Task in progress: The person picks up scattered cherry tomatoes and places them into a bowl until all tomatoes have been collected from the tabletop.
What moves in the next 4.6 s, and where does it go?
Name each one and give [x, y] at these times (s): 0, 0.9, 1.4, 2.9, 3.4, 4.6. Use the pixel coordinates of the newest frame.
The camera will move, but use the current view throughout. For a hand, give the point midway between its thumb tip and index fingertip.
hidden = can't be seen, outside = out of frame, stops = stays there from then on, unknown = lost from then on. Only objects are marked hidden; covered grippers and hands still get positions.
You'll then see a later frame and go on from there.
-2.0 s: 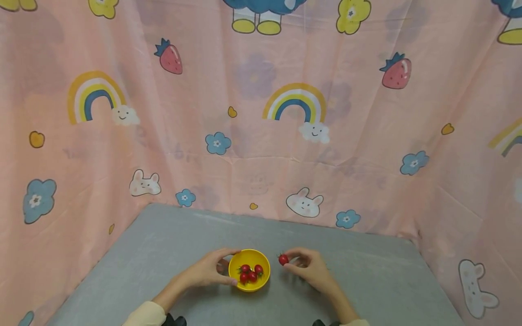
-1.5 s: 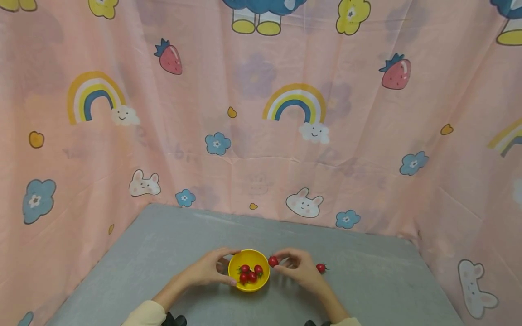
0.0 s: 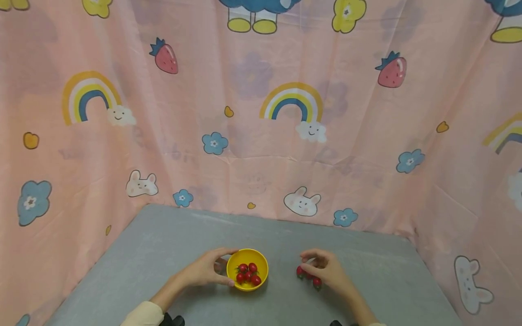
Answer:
red cherry tomato: [317, 283] [317, 283] [317, 282] [309, 265] [297, 264] [264, 262]
right hand: [308, 259] [324, 276] [322, 280] [315, 265] [303, 264] [271, 261]

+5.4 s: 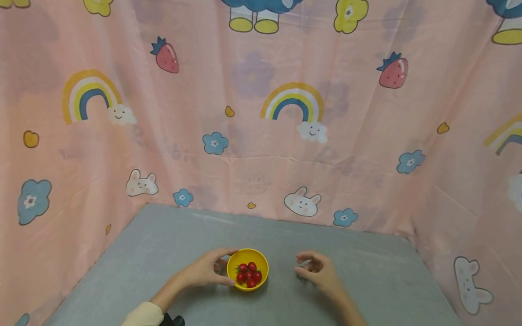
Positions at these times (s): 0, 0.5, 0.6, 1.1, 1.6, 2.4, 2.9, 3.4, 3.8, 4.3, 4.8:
red cherry tomato: [319, 267] [319, 267] [319, 267] [319, 267] [320, 267] [327, 262] [319, 259] [307, 256] [295, 257] [281, 255] [270, 257]
right hand: [303, 260] [328, 262] [329, 263] [326, 264] [323, 265] [332, 261] [325, 258] [312, 256] [301, 257] [288, 253] [276, 255]

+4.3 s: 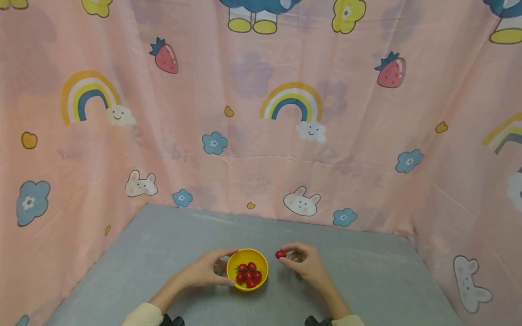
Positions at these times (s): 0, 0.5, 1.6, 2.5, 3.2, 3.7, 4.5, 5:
red cherry tomato: [281, 254] [269, 257] [259, 266] stops
red cherry tomato: [309, 273] [309, 273] [309, 273] [309, 273] [312, 272] [313, 270] [313, 267] [308, 262]
right hand: [287, 253] [276, 255] [291, 258] [315, 268] [314, 272] [316, 270] [318, 265] [313, 261]

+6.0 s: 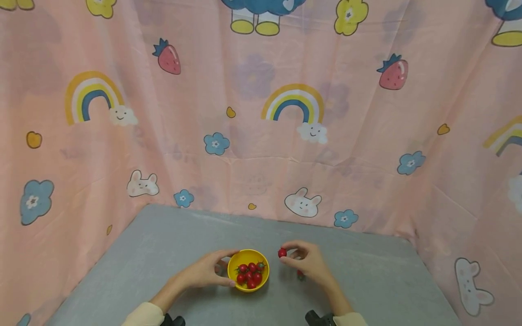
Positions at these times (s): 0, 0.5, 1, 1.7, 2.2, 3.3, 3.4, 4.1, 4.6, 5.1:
red cherry tomato: [282, 253] [266, 254] [258, 270] [258, 279] stops
red cherry tomato: [301, 273] [301, 273] [301, 273] [301, 273] [301, 273] [305, 270] [305, 269] [299, 261] [289, 255] [279, 251]
right hand: [288, 252] [272, 253] [268, 256] [297, 259] [308, 264] [309, 271] [309, 270] [305, 259] [295, 255] [286, 251]

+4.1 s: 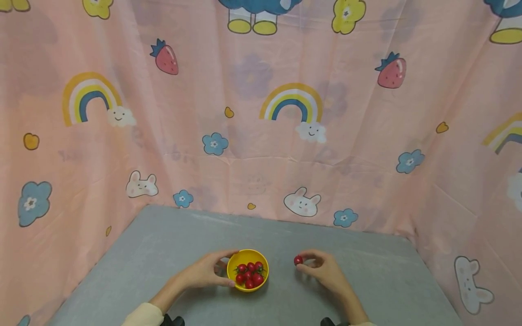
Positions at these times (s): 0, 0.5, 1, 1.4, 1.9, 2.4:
red cherry tomato: [299, 261] [288, 255] [278, 250] [267, 251] [258, 254] [243, 259]
right hand: [304, 259] [294, 255] [285, 251] [274, 251] [265, 254] unknown

